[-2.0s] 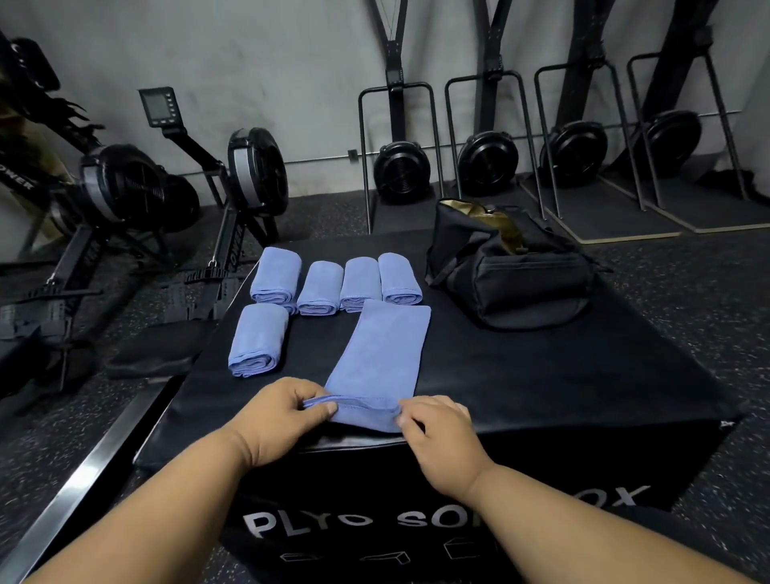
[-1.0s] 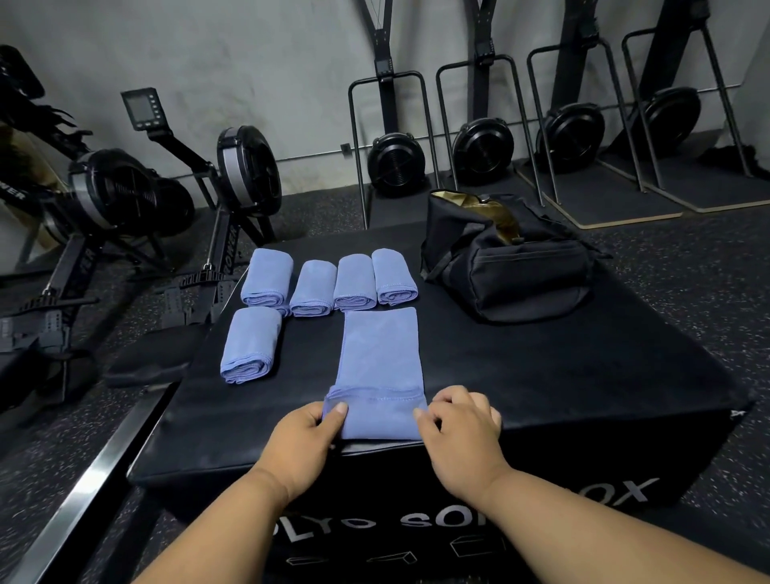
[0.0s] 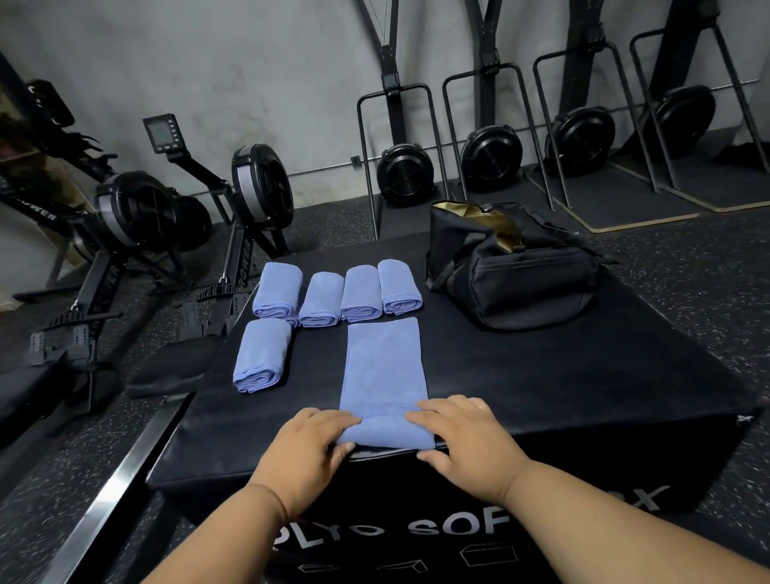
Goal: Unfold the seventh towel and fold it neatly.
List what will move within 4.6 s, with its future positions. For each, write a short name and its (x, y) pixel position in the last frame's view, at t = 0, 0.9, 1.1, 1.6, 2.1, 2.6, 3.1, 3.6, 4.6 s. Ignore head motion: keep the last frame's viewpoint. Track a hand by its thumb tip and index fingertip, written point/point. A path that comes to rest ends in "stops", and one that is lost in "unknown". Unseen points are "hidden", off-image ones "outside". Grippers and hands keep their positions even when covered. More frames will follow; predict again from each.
light blue towel: (385, 388) (380, 413) (382, 414) (384, 409) (381, 405) (381, 398) (388, 422) (388, 421) (378, 406)
left hand: (351, 440)/(360, 419) (347, 433)/(352, 434) (346, 434)/(342, 418) (342, 406)/(336, 402) (349, 413)/(333, 385) (342, 400)/(334, 371) (351, 430)/(353, 423) (363, 468)/(368, 425) (340, 398)/(335, 434)
right hand: (421, 452)/(404, 414) (424, 416)/(455, 437) (426, 418)/(459, 442) (427, 399)/(451, 431) (421, 394)/(430, 416) (420, 386)/(435, 404) (432, 417)/(461, 431) (425, 420)/(436, 414) (407, 383)/(424, 411)

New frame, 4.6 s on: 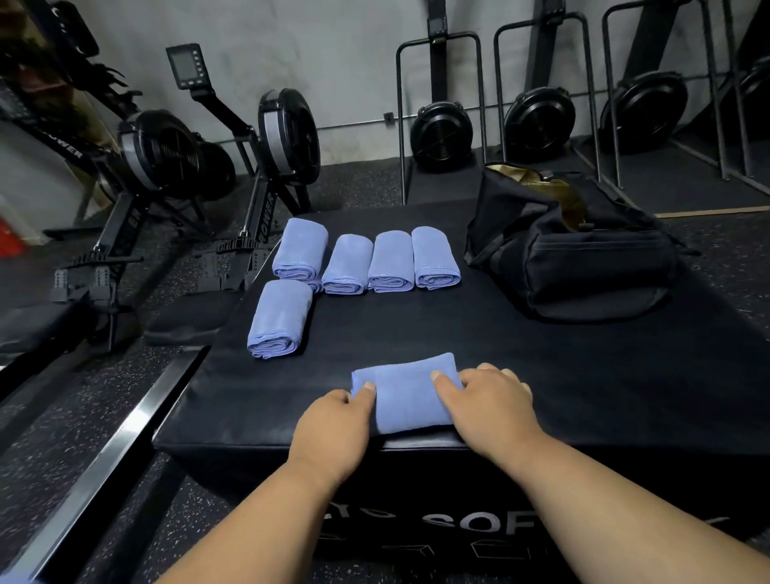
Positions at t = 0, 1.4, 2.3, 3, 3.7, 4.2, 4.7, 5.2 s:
light blue towel: (407, 394) (420, 420) (421, 430) (415, 412) (415, 413) (380, 368) (340, 316) (345, 304)
left hand: (365, 380)/(356, 419) (368, 380)/(380, 410) (389, 444)/(391, 435) (380, 394)/(374, 397) (386, 405)/(371, 420) (350, 381)/(339, 388) (325, 323)/(326, 325) (362, 343)/(350, 313)
right hand: (443, 372)/(457, 404) (484, 427)/(448, 399) (472, 432)/(467, 431) (452, 377)/(481, 421) (449, 379)/(478, 402) (414, 328)/(425, 309) (406, 343)/(412, 315) (399, 358)/(399, 339)

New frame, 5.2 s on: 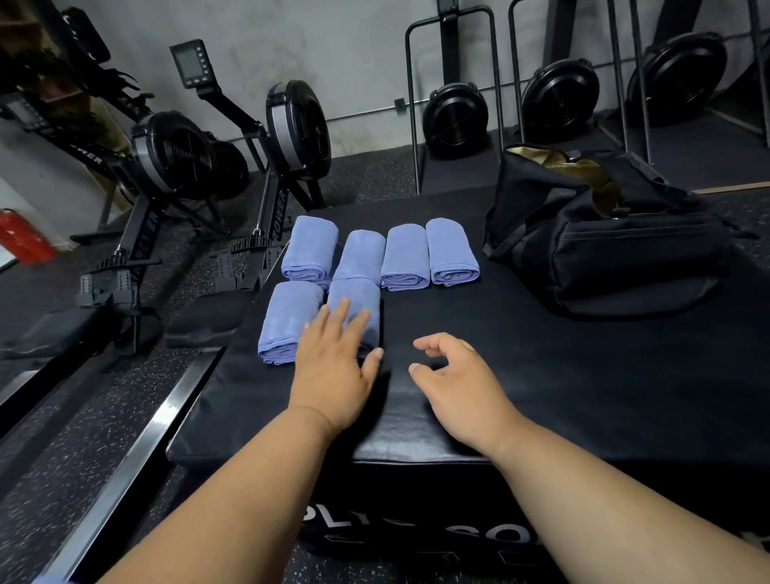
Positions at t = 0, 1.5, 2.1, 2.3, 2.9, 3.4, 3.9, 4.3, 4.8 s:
left hand: (375, 348)/(361, 316) outside outside outside outside outside outside outside outside
right hand: (415, 365)/(414, 344) outside outside outside outside outside outside outside outside

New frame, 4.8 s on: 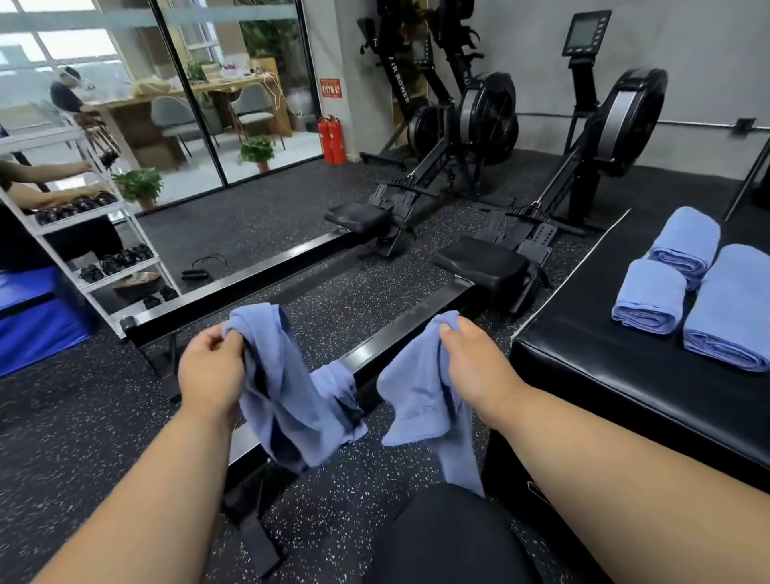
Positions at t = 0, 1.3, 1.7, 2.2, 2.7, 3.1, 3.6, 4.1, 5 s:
light blue towel: (431, 391) (462, 400) (638, 430) outside outside outside outside outside outside
light blue towel: (283, 391) (271, 445) (271, 445) (271, 445) hidden hidden hidden hidden hidden
left hand: (238, 336)/(245, 329) (419, 401)/(416, 383) (609, 474)/(583, 389) (736, 425)/(765, 426) outside outside outside outside outside
right hand: (444, 326)/(426, 329) (495, 339)/(474, 346) (705, 341)/(678, 353) outside outside outside outside outside outside

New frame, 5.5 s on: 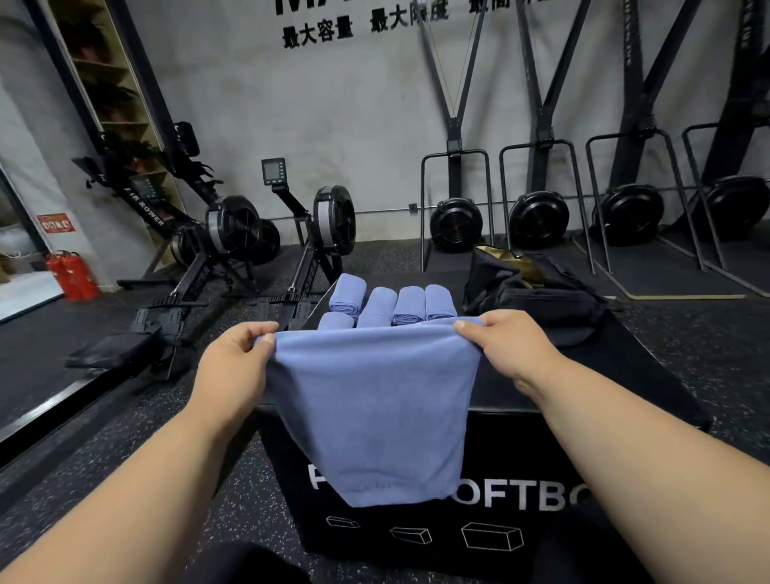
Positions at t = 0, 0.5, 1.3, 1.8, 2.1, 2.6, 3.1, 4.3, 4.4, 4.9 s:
light blue towel: (379, 409) (384, 363) (435, 350) (442, 374) (443, 378) stops
left hand: (271, 335)/(280, 329) (281, 299)/(279, 291) (367, 267)/(364, 248) (374, 394)/(371, 396) (382, 413)/(370, 410) (379, 412)/(387, 410) (382, 407)/(376, 429) stops
right hand: (456, 324)/(477, 339) (481, 280)/(477, 289) (495, 272)/(492, 274) (508, 394)/(509, 389) (510, 417)/(515, 408) (507, 427)/(513, 406) (508, 410)/(513, 424) (509, 417)/(519, 428) (509, 417)/(519, 430) (513, 420)/(519, 423)

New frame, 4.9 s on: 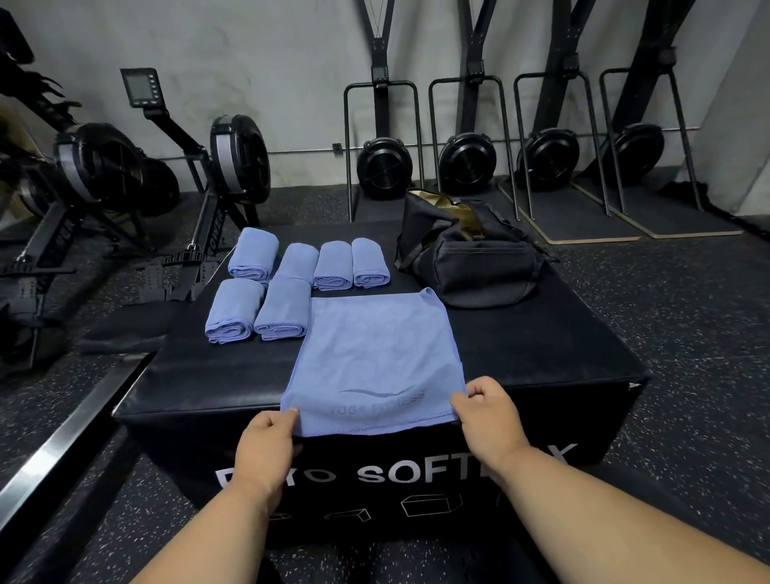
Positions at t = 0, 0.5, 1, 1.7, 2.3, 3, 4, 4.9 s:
light blue towel: (374, 364) (388, 376) (387, 374) (385, 373) (389, 396) (367, 461) (238, 510) (245, 429)
left hand: (298, 409)/(297, 426) (319, 430)/(331, 438) (301, 430)/(310, 434) (288, 424)/(291, 454) (349, 404)/(333, 383) (370, 438)/(347, 399) (222, 358)/(252, 313) (157, 284)/(171, 238)
right hand: (458, 403)/(465, 405) (467, 406)/(466, 407) (483, 419)/(484, 421) (480, 419)/(479, 421) (416, 414)/(422, 409) (383, 413)/(370, 398) (339, 499)/(329, 447) (365, 474)/(343, 466)

